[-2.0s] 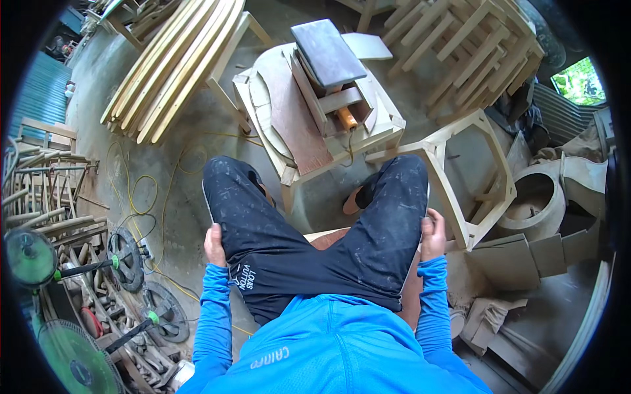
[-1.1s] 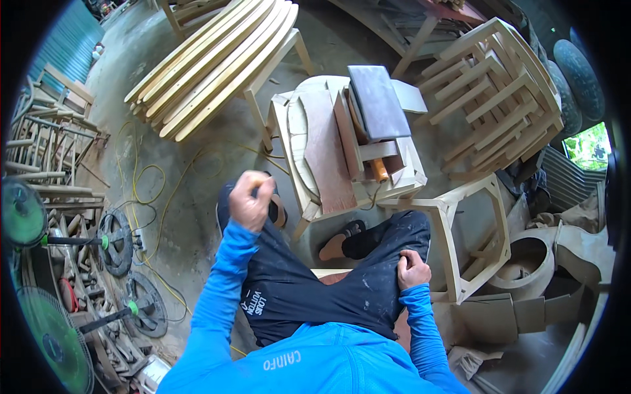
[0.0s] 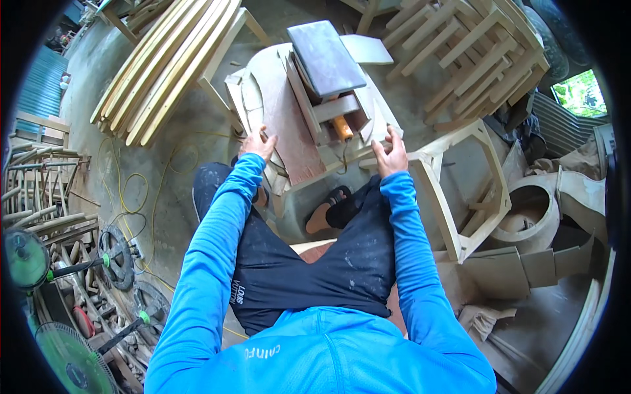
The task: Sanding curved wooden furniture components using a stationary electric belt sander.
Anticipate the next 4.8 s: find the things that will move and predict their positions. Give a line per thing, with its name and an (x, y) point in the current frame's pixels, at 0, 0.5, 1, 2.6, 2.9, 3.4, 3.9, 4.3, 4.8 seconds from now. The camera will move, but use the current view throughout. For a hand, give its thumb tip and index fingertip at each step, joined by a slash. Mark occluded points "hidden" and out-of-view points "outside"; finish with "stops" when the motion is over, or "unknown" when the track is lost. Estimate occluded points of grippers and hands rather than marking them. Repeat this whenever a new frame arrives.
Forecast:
curved wooden rail: (195, 71) (195, 71) (195, 71) (195, 71) (195, 71) (195, 71) (195, 71) (195, 71) (184, 62)
wooden stand with belt sander: (314, 106) (311, 106) (314, 113) (310, 111) (303, 108) (313, 120) (310, 114) stops
left hand: (275, 137)/(262, 127) (282, 130)/(255, 118) (283, 138)/(265, 131) (278, 153)/(255, 138) (271, 143)/(253, 141) (271, 148)/(260, 149) (267, 141)/(245, 139) (183, 162)/(174, 158) (170, 124)/(148, 109)
right hand: (373, 143)/(389, 128) (362, 120)/(362, 106) (368, 128)/(364, 114) (366, 119)/(372, 108) (362, 119)/(365, 108) (370, 126)/(373, 115) (370, 126)/(371, 113) (411, 202)/(424, 185) (404, 200)/(421, 181)

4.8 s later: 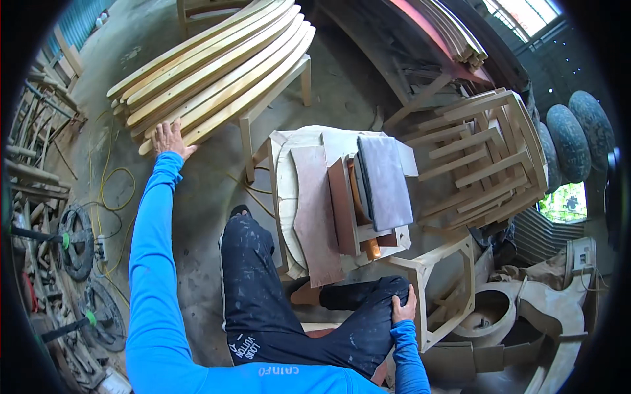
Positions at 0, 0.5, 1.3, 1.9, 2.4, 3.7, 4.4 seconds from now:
curved wooden rail: (242, 91) (266, 91) (431, 223) (397, 274) (394, 301) (402, 281) (398, 243)
left hand: (194, 147)/(177, 118) (181, 138)/(175, 119) (372, 205)/(385, 184) (401, 208)/(386, 163) (386, 206)/(381, 171) (378, 153)/(375, 124) (377, 114)/(374, 91)
right hand: (395, 298)/(412, 285) (386, 292)/(404, 279) (394, 341)/(425, 305) (392, 365)/(406, 357) (389, 361)/(404, 348) (393, 358)/(405, 340) (393, 325)/(405, 301)

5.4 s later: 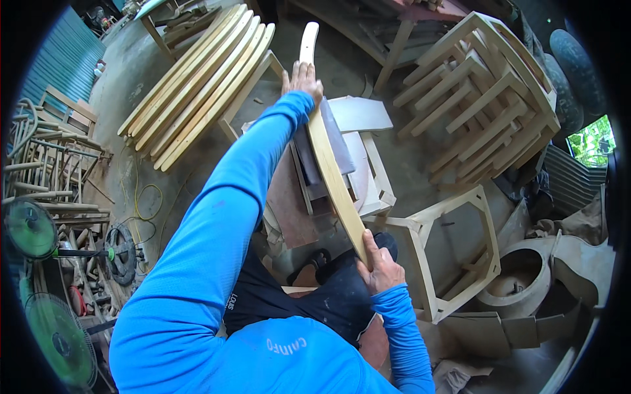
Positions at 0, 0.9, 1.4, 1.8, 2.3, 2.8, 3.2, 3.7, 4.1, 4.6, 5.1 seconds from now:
curved wooden rail: (328, 163) (327, 141) (318, 106) (308, 75) (307, 81) (333, 161) (329, 142) (300, 70) (296, 75) (337, 167) (322, 134)
left hand: (319, 85)/(309, 65) (323, 91)/(314, 69) (317, 56)/(307, 40) (314, 49)/(302, 30) (312, 54)/(298, 40) (344, 149)/(326, 117) (337, 117)/(319, 89) (303, 42)/(292, 31) (306, 49)/(292, 38) (335, 134)/(314, 105) (328, 104)/(310, 78)
right hand: (360, 267)/(370, 233) (365, 259)/(367, 232) (347, 200)/(343, 173) (325, 150)/(321, 123) (330, 154)/(322, 131) (368, 286)/(361, 268) (361, 253)/(353, 234) (317, 132)/(307, 112) (321, 139)/(315, 117) (364, 270)/(381, 248) (351, 238)/(364, 214)

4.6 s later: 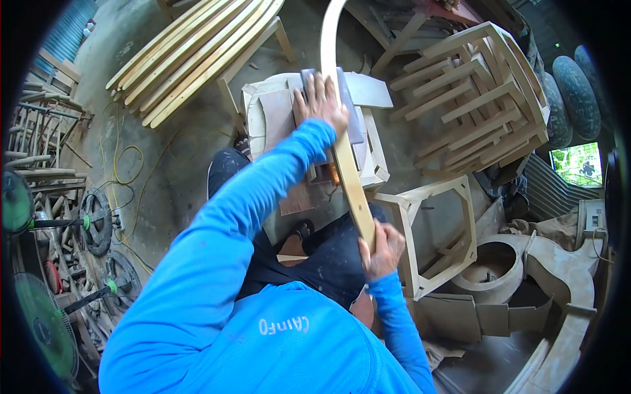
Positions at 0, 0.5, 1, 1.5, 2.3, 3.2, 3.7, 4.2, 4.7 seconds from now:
curved wooden rail: (341, 138) (330, 105) (309, 37) (324, 77) (335, 188) (336, 214) (334, 213) (329, 128) (332, 169)
left hand: (340, 106)/(324, 75) (336, 76)/(322, 49) (314, 15)/(299, 0) (328, 52)/(313, 29) (334, 120)/(323, 87) (338, 146)/(333, 111) (334, 135)/(327, 100) (327, 51)/(316, 30) (339, 148)/(328, 115)
right hand: (359, 241)/(377, 220) (349, 208)/(365, 186) (323, 99)/(339, 81) (346, 165)/(362, 140) (373, 307)/(381, 291) (377, 332)/(384, 326) (380, 327)/(386, 321) (370, 254)/(382, 236) (359, 286)/(373, 260)

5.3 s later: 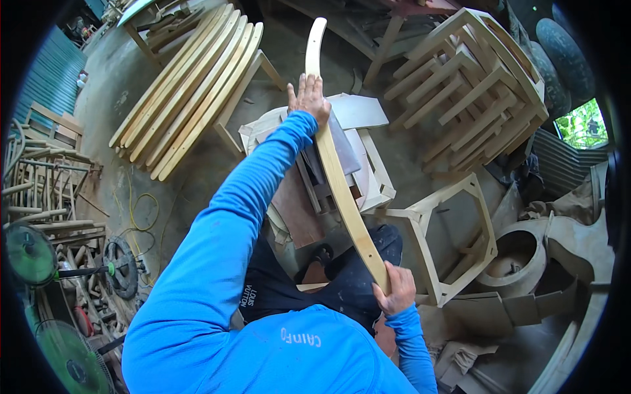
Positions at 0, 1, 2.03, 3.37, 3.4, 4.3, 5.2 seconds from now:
curved wooden rail: (330, 158) (283, 68) (378, 250) (345, 235) (343, 234) (333, 194) (332, 180)
left hand: (323, 98)/(315, 74) outside (367, 195)/(367, 161) (322, 134)/(313, 106) (318, 128)/(309, 101) (310, 79)/(301, 60) (318, 94)/(306, 72)
right hand: (374, 285)/(388, 263) (316, 256)/(327, 231) (400, 329)/(407, 325) (382, 328)/(396, 308) (380, 325)/(395, 303) (368, 281)/(370, 252) (373, 294)/(380, 266)

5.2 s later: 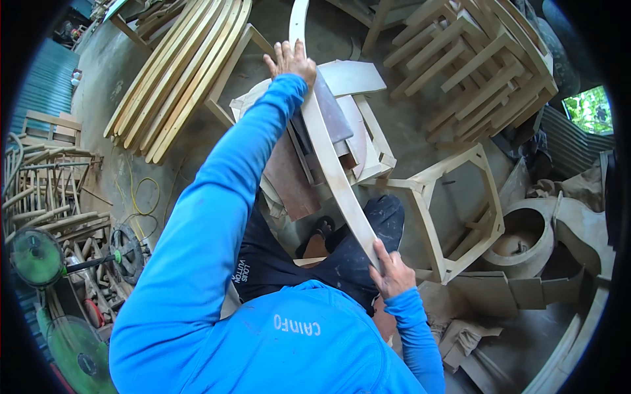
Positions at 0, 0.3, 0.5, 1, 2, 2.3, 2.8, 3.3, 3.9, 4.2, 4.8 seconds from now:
curved wooden rail: (323, 148) (327, 141) (328, 156) (315, 104) (291, 42) (288, 46) (333, 132) (330, 119) (280, 42) (280, 42) (328, 128)
left hand: (307, 60)/(293, 40) (318, 83)/(304, 59) (324, 114)/(307, 87) (312, 57)/(297, 36) (292, 15)/(275, 2) (289, 20)/(273, 9) (336, 108)/(313, 77) (335, 96)/(314, 67) (280, 17)/(263, 7) (276, 20)/(259, 11) (333, 113)/(310, 85)
right hand: (370, 269)/(377, 240) (358, 245)/(366, 212) (366, 270)/(378, 237) (354, 219)/(368, 192) (310, 98)/(323, 73) (310, 100)/(324, 77) (365, 234)/(378, 209) (360, 223)/(370, 197) (303, 93)/(313, 71) (301, 91)/(311, 68) (364, 230)/(373, 200)

